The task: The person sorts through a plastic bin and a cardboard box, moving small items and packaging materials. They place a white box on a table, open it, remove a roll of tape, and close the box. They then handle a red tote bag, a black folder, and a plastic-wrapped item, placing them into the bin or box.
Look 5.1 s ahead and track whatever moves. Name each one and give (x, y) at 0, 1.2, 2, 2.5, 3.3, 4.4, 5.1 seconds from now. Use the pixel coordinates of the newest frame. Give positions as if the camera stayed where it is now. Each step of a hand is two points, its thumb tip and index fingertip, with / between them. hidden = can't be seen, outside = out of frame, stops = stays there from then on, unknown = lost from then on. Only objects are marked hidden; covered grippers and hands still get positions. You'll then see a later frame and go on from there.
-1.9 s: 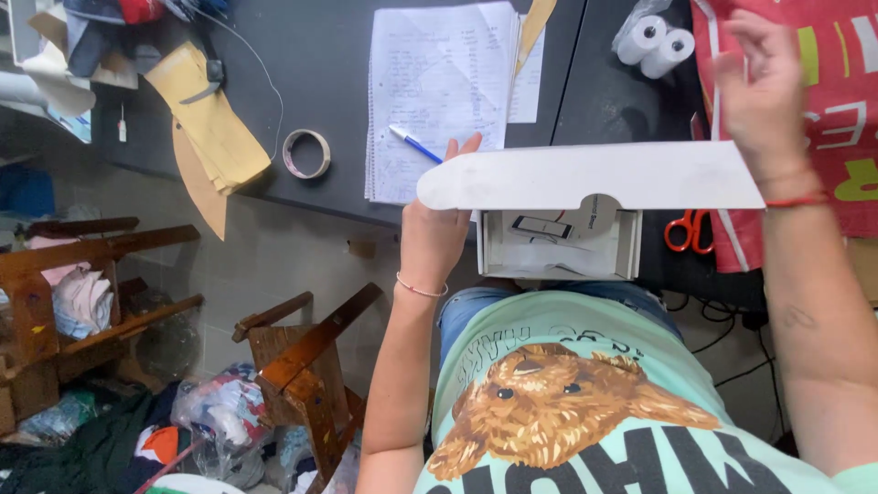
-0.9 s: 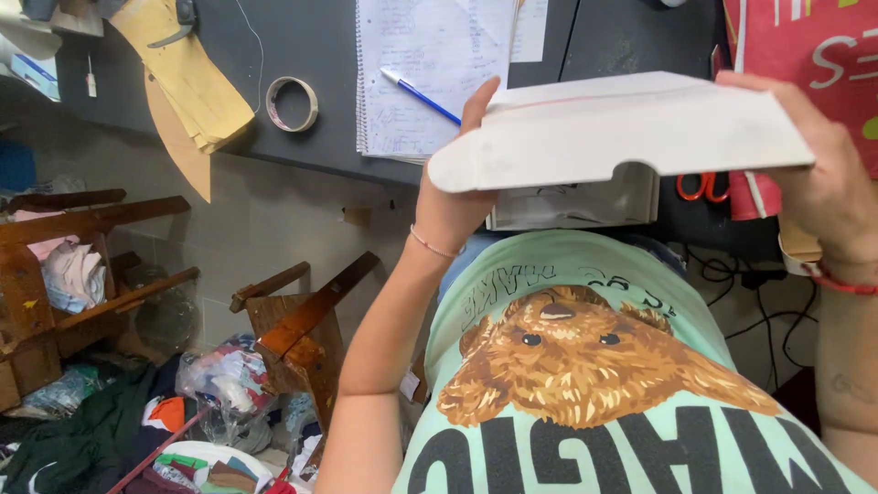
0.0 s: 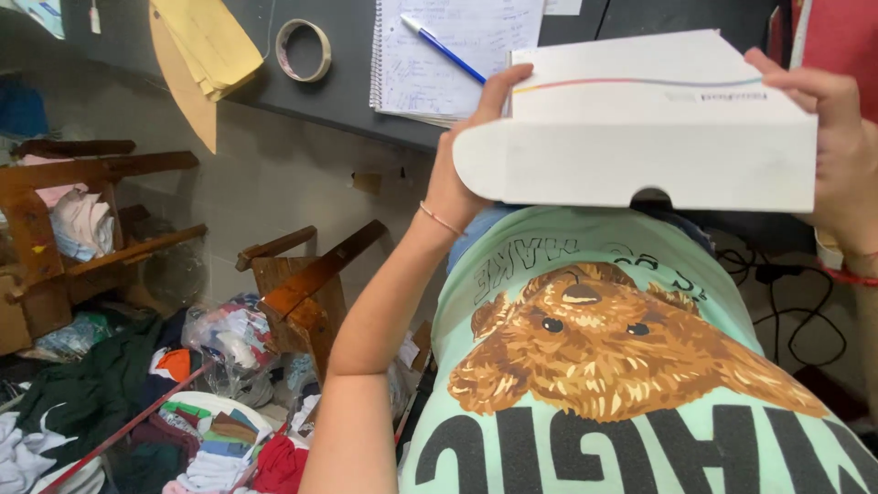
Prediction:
white Payway cardboard box: (642, 121) (648, 134) (640, 137) (618, 121) (612, 122) (615, 122) (645, 77)
left hand: (517, 141)/(522, 74) (531, 143)/(525, 86) (525, 151)/(531, 88) (462, 184)/(485, 165) (521, 210)/(512, 180) (527, 213)/(504, 163) (527, 161)/(521, 128)
right hand: (731, 159)/(777, 79) (742, 180)/(756, 84) unknown

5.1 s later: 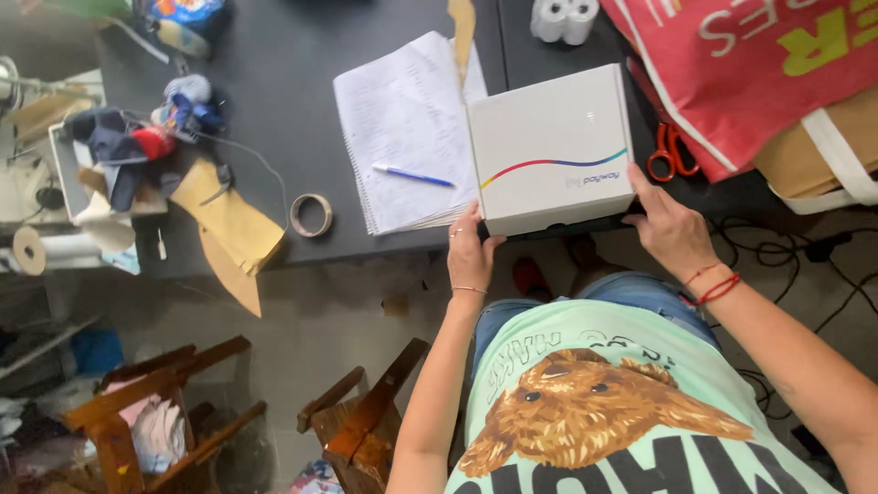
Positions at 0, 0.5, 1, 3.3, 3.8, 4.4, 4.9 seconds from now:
white Payway cardboard box: (551, 148) (565, 133) (565, 133) hidden hidden hidden hidden
red tote bag: (755, 75) (755, 75) outside outside outside hidden hidden
left hand: (498, 236)/(481, 215) (501, 217)/(484, 182) outside unknown
right hand: (631, 213)/(631, 169) (704, 196)/(690, 181) outside outside outside outside outside

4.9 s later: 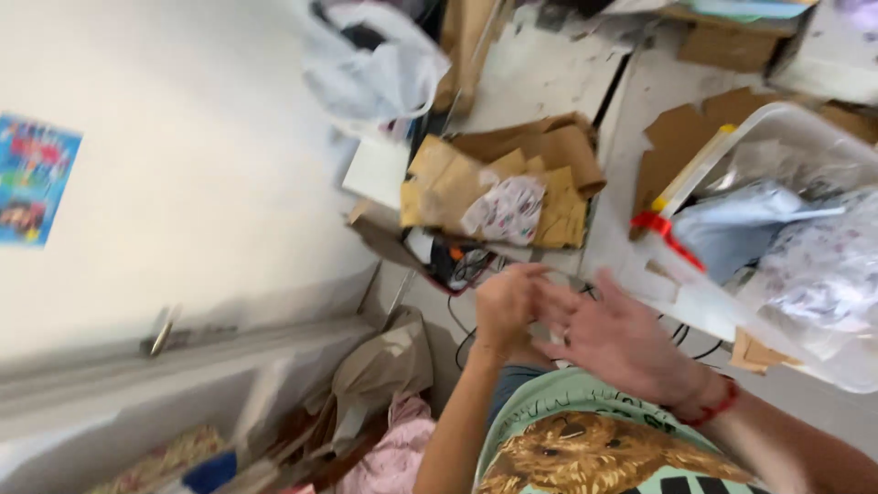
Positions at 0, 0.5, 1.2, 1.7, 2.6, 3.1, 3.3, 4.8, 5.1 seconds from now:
black rectangular sheet: hidden outside outside outside (696, 50) (702, 72) (714, 78) hidden hidden
plastic packet of white elastic: hidden outside outside outside outside outside outside outside (622, 2)
left hand: (537, 279)/(554, 265) (592, 86)/(602, 67) (555, 33)/(572, 19) (596, 5)/outside (575, 118)/(573, 100) (594, 142)/(598, 122) (598, 137)/(596, 122) (575, 15)/outside (586, 25)/(584, 12)
right hand: (597, 263)/(547, 299) (679, 170)/(672, 152) (624, 151)/(631, 133) (628, 157)/(636, 139) (701, 123)/(727, 98) (710, 140)/(736, 118) (743, 148)/(766, 135) unknown

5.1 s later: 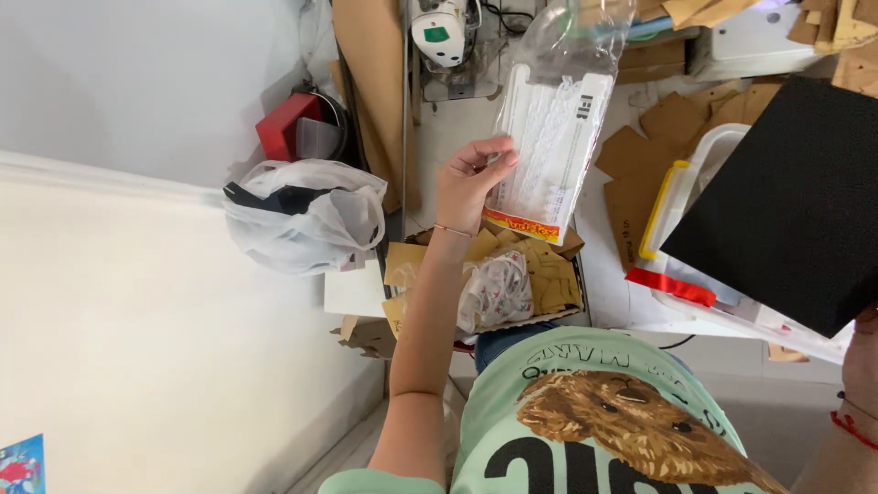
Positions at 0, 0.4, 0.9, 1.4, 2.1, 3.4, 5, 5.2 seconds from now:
black rectangular sheet: hidden hidden (794, 274) (750, 325) (750, 325) hidden outside outside
plastic packet of white elastic: (551, 137) (577, 159) (676, 194) (772, 252) (797, 313) hidden outside outside
white printed label strip: (533, 76) (533, 76) (533, 76) (533, 76) (533, 76) (533, 76) (797, 250) outside
left hand: (520, 155)/(511, 137) (535, 169)/(531, 155) (626, 219)/(618, 206) (635, 235)/(614, 198) (629, 254)/(604, 233) (544, 214)/(539, 184) (749, 272)/(777, 258) outside

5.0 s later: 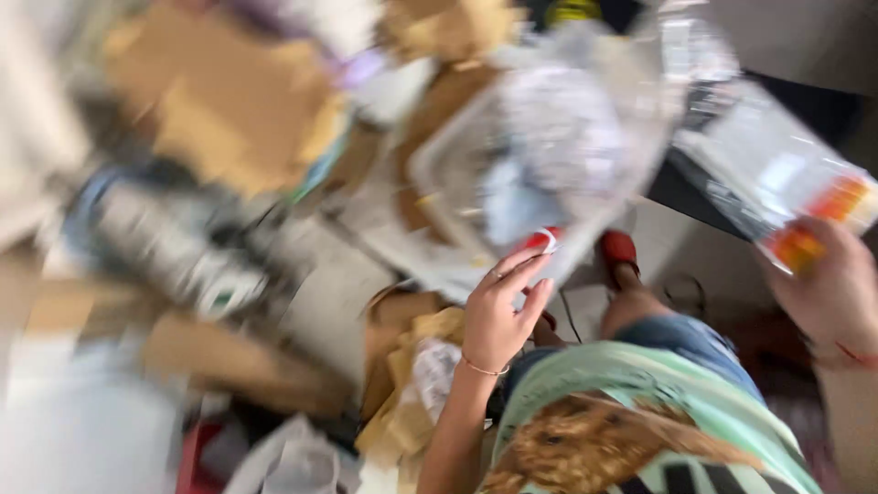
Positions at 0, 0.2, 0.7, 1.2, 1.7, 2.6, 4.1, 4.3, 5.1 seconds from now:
black rectangular sheet: (768, 144) (872, 174) outside outside outside outside outside stops
plastic packet of white elastic: (761, 162) outside outside outside outside outside hidden hidden hidden
white printed label strip: (546, 242) (755, 242) outside outside outside outside outside outside outside
left hand: (545, 280)/(546, 255) (728, 254)/(739, 232) outside outside outside outside outside outside outside
right hand: (767, 252)/(794, 225) outside outside outside outside outside outside outside outside

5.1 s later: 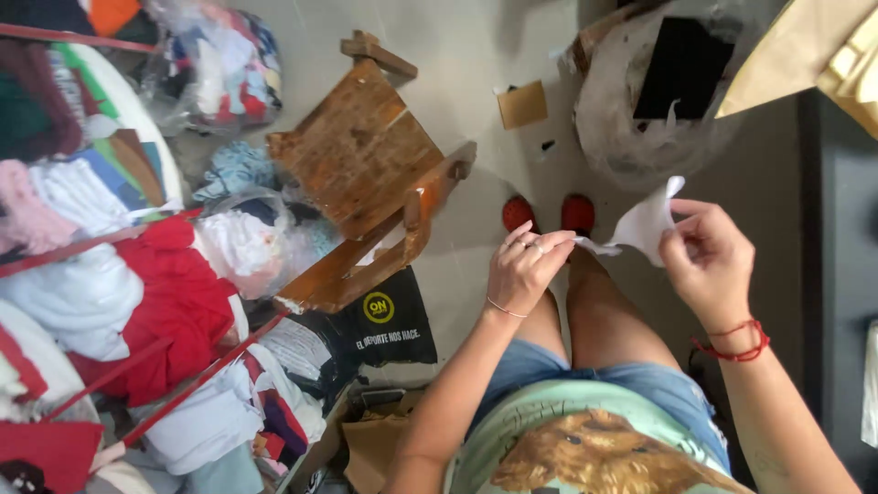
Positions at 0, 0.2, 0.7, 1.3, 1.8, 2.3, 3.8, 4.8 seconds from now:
white printed label strip: (593, 246) (567, 299) (560, 364) (502, 365) (498, 396) (447, 399) outside outside
white fabric scrap: (648, 222) (567, 271) (580, 331) (668, 297) (465, 387) (670, 180) hidden hidden
left hand: (566, 236)/(566, 242) (567, 287)/(569, 287) (582, 340)/(570, 342) (466, 333)/(447, 346) (472, 322)/(462, 334) (420, 376)/(423, 389) outside outside
right hand: (671, 232)/(670, 240) (586, 304)/(587, 296) (573, 321)/(571, 304) (669, 321)/(696, 316) (499, 441)/(466, 423) (642, 220)/(634, 207) outside outside

